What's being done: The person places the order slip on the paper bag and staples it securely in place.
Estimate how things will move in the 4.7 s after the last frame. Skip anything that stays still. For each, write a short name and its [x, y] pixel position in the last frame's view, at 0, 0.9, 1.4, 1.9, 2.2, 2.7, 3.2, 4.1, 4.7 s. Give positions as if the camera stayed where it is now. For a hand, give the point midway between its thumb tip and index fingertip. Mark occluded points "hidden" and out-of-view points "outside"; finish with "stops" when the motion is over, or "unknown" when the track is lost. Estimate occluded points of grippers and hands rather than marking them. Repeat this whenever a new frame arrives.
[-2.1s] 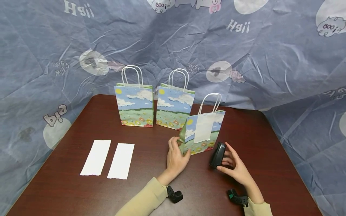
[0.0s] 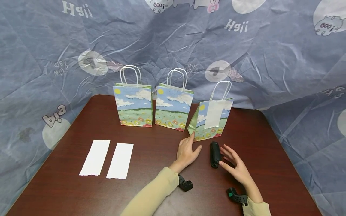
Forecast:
left hand: [202, 138] [200, 132] [198, 137] [193, 142] [187, 146] [181, 148] [170, 155] [134, 148] [129, 148]
right hand: [227, 154] [227, 154] [226, 149] [213, 140] [203, 136] [194, 133] [193, 132] [191, 127] [189, 125]

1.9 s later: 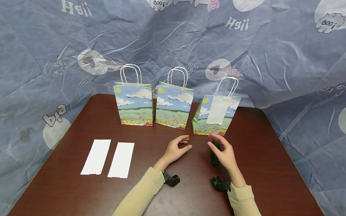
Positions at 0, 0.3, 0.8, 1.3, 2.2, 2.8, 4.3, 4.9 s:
landscape-print paper bag: [174, 107] [174, 107] [174, 107] [174, 107] [174, 107] [174, 107] [175, 112] [176, 116]
white paper order slip: [121, 160] [121, 160] [121, 160] [121, 160] [121, 160] [124, 160] [129, 161] [138, 160]
left hand: [194, 141] [188, 144] [182, 147] [171, 154] [135, 147] [130, 147] [133, 147] [141, 143]
right hand: [214, 139] [204, 135] [195, 132] [194, 131] [191, 126] [190, 124] [191, 128] [192, 132]

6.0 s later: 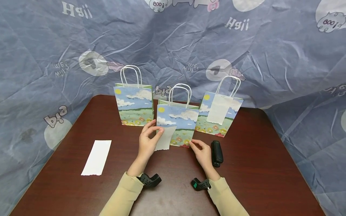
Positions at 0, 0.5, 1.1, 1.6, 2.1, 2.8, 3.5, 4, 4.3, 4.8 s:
landscape-print paper bag: [177, 125] [176, 129] [177, 131] [178, 135] [177, 138] [178, 143] [177, 144] [177, 145] stops
white paper order slip: [164, 138] [172, 136] [174, 135] [175, 139] [177, 139] [179, 142] stops
left hand: [166, 130] [171, 127] [173, 126] [175, 128] [175, 128] [175, 129] [170, 124] [172, 127] stops
right hand: [194, 142] [194, 145] [195, 128] [193, 127] [194, 126] [196, 129] [195, 128] [195, 131] stops

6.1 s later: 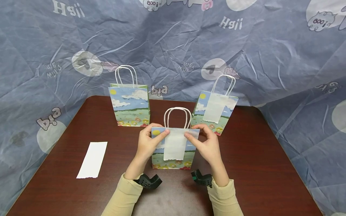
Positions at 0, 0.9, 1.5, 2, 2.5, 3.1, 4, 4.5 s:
black stapler: [215, 152] [215, 152] [215, 152] [215, 152] [212, 151] [212, 151] [208, 150] [207, 149]
right hand: [193, 132] [214, 128] [213, 133] [213, 135] [213, 136] stops

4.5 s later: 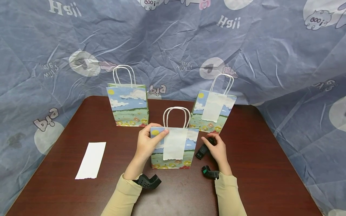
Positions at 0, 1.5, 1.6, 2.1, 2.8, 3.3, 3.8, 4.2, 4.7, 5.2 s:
black stapler: [205, 148] [205, 145] [205, 144] [205, 144] [207, 138] [210, 132] [212, 124] [212, 120] [199, 119] [189, 120]
right hand: [209, 136] [209, 135] [210, 135] [209, 134] [210, 131] [211, 126] [212, 120] [211, 116] [201, 116] [189, 117]

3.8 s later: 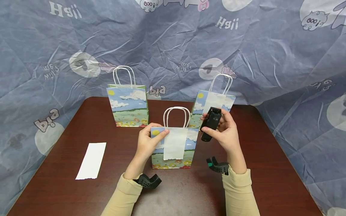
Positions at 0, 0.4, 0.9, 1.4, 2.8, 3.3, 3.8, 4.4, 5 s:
landscape-print paper bag: [174, 147] [174, 147] [174, 147] [174, 147] [175, 148] [174, 149] [174, 153] stops
black stapler: [211, 124] [210, 119] [198, 118] [189, 120] [181, 120] [181, 121] [180, 126] stops
white paper order slip: [175, 143] [175, 144] [175, 144] [175, 144] [176, 145] [176, 146] [176, 150] stops
left hand: [170, 130] [170, 130] [169, 130] [170, 130] [171, 131] [171, 131] [176, 135] [177, 140] [177, 139]
right hand: [211, 120] [210, 116] [200, 116] [188, 116] [181, 117] [180, 118] [179, 122] [179, 126] [187, 118]

